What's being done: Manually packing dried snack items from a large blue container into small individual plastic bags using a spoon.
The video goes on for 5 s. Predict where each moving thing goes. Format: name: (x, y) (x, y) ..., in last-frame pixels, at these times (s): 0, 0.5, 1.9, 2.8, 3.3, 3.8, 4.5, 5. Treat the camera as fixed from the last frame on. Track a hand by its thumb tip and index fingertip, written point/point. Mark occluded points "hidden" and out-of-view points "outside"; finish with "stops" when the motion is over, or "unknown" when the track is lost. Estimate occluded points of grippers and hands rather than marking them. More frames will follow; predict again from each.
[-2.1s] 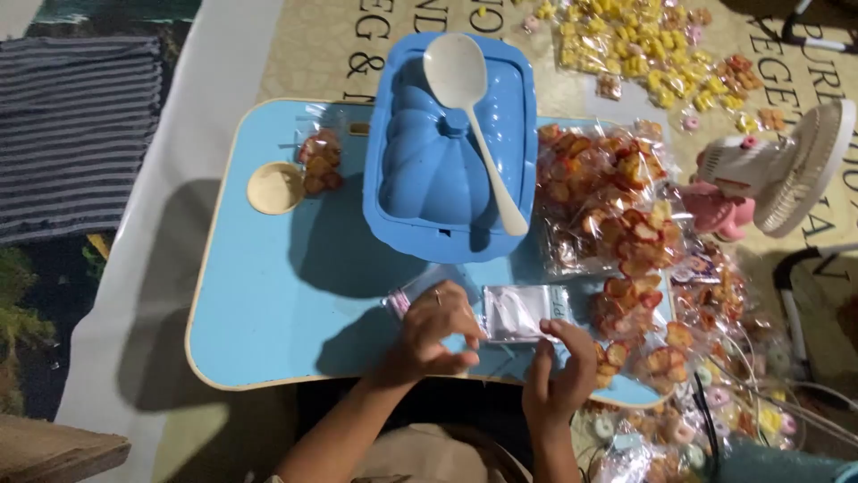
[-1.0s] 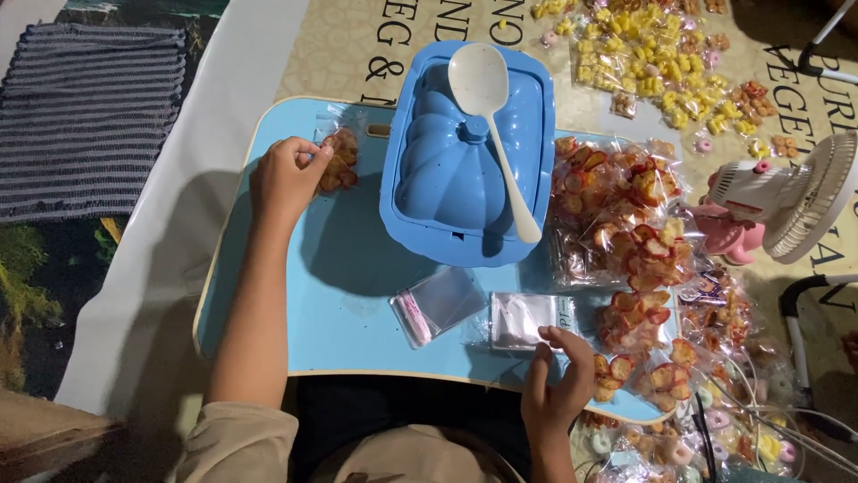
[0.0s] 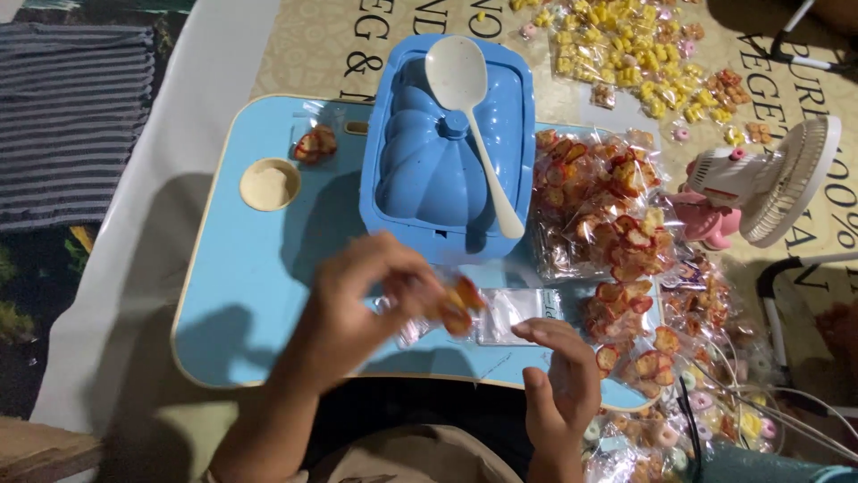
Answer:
small clear bag of red-edged dried snacks: (449, 303) (519, 339) (494, 330) (493, 333) (499, 327) (497, 333) (500, 331) (501, 325)
left hand: (438, 300)/(428, 285) (502, 362)/(505, 313) (500, 342)/(512, 308) (490, 320)/(488, 307) (497, 325)/(497, 314) (506, 327)/(509, 325) (513, 327)/(514, 329) (500, 324)/(496, 320)
right hand: (526, 367)/(535, 338) (560, 343)/(570, 341) (523, 324)/(526, 318) (535, 329)/(529, 320) (507, 320)/(515, 320) (504, 314)/(516, 315) (524, 320)/(523, 320) (505, 325)/(513, 314)

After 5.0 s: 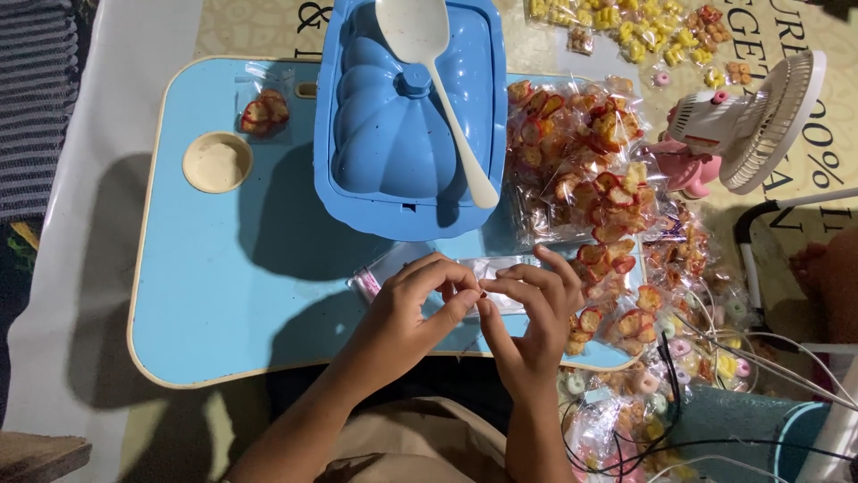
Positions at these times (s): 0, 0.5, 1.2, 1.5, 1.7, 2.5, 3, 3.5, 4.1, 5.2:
small clear bag of red-edged dried snacks: (473, 301) (465, 305) (470, 296) (471, 296) (472, 296) (476, 301) (484, 281) (482, 285) (482, 293) (475, 300)
right hand: (479, 299)/(486, 288) (481, 281)/(485, 272) (490, 283)/(488, 281) (490, 284)/(488, 284) (488, 285)/(488, 285) (499, 286)/(498, 284) (488, 291)/(489, 287) (487, 290)/(486, 289) (509, 281)/(506, 282) (554, 272)/(550, 273)

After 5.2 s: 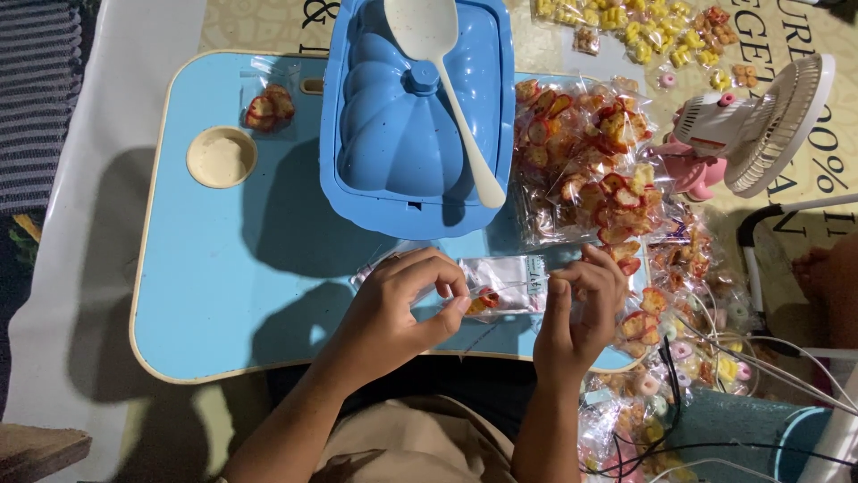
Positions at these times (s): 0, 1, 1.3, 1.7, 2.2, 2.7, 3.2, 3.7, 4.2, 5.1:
small clear bag of red-edged dried snacks: (481, 301) (474, 298) (474, 297) (442, 287) (446, 279) stops
left hand: (463, 298)/(462, 303) (455, 296)/(452, 301) (455, 296)/(452, 301) (447, 288)/(446, 295) (437, 288)/(432, 285) (434, 287)/(429, 285) (433, 288)/(428, 285) (437, 281)/(435, 287) (436, 286)/(429, 284) (436, 278)/(437, 284)
right hand: (560, 273)/(555, 274) (579, 274)/(576, 275) (586, 275)/(582, 274) (580, 276)/(580, 277) (512, 300)/(518, 295) (506, 315)/(506, 307) (505, 297)/(517, 287) (513, 293)/(523, 284) (533, 294)/(525, 278) (512, 288)/(536, 271)

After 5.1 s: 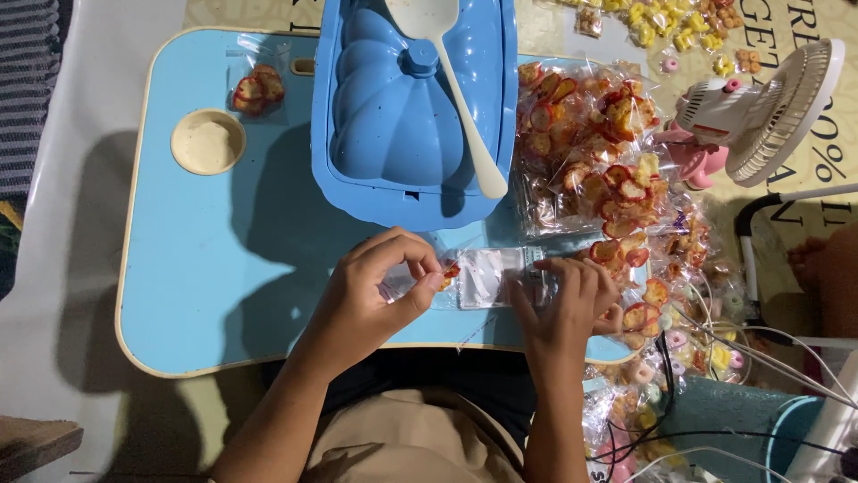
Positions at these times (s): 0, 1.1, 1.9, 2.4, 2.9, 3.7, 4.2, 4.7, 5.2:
small clear bag of red-edged dried snacks: (446, 274) (446, 272) (447, 273) (447, 272) (447, 271) (491, 272) (500, 287) (492, 289) (486, 289)
left hand: (438, 274)/(439, 280) (436, 281)/(428, 279) (436, 281)/(428, 279) (434, 281)/(430, 279) (434, 280)/(429, 278) (509, 345)/(506, 315) (482, 317)/(486, 265) (475, 301)/(479, 275) (469, 293)/(468, 278)
right hand: (513, 282)/(538, 265) (508, 284)/(547, 266) (524, 295)/(527, 289) (513, 288)/(516, 279) (514, 285)/(515, 273) (491, 316)/(525, 283) (508, 308)/(527, 279) (530, 295)/(537, 286) (526, 298)/(527, 290)

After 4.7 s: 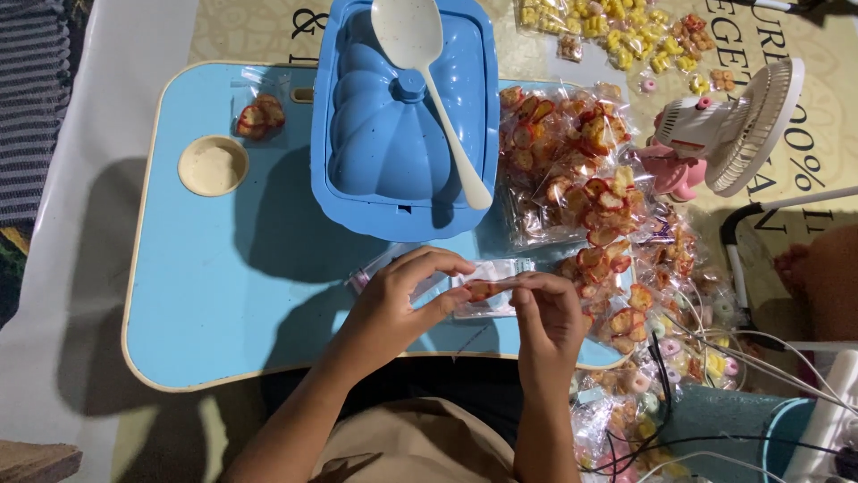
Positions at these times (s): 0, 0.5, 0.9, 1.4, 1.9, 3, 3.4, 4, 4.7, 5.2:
small clear bag of red-edged dried snacks: (480, 288) (475, 288) (478, 293) (483, 298) (489, 295) (492, 289) (491, 296) (485, 306) (492, 302) (493, 297)
left hand: (463, 299)/(467, 274) (458, 291)/(456, 277) (464, 295)/(458, 284) (465, 293)/(459, 284) (467, 300)/(485, 284) (472, 295)/(475, 284) (469, 293)/(480, 273) (462, 290)/(460, 264) (466, 299)/(464, 270) (483, 320)/(480, 272)
right hand: (518, 294)/(524, 286) (514, 297)/(515, 290) (516, 302)/(521, 296) (524, 303)/(542, 304) (522, 307)/(524, 291) (514, 299)/(523, 298) (519, 292)/(527, 293) (545, 299)/(553, 279) (530, 299)/(559, 288) (527, 291)/(553, 284)

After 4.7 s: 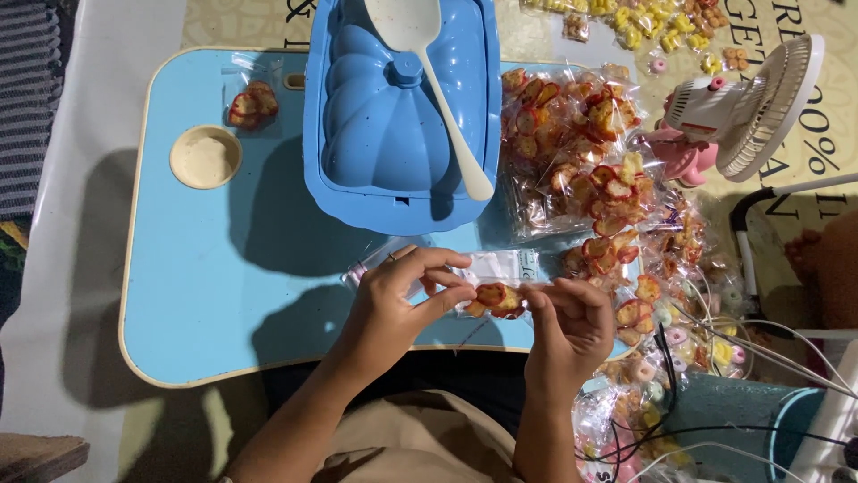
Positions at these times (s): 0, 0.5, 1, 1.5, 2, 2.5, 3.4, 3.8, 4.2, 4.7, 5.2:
small clear bag of red-edged dried snacks: (495, 299) (495, 293) (475, 273) (471, 275) (475, 273) (475, 284) (480, 283) (481, 283) (655, 213) (653, 181) (645, 176)
left hand: (468, 298)/(466, 267) (485, 318)/(482, 269) (471, 281)/(465, 260) (471, 284)/(467, 256) (470, 288)/(464, 251) (470, 290)/(472, 265) (473, 290)/(470, 266) (462, 279)/(462, 258) (455, 278)/(457, 251) stops
right hand: (534, 295)/(564, 284) (530, 286)/(558, 280) (490, 283)/(516, 261) (483, 288)/(512, 264) (487, 289)/(521, 266) (508, 292)/(530, 278) (513, 291)/(515, 289) (519, 289)/(525, 291) (690, 238)/(717, 249) (686, 201)/(733, 200) (680, 195)/(739, 196)

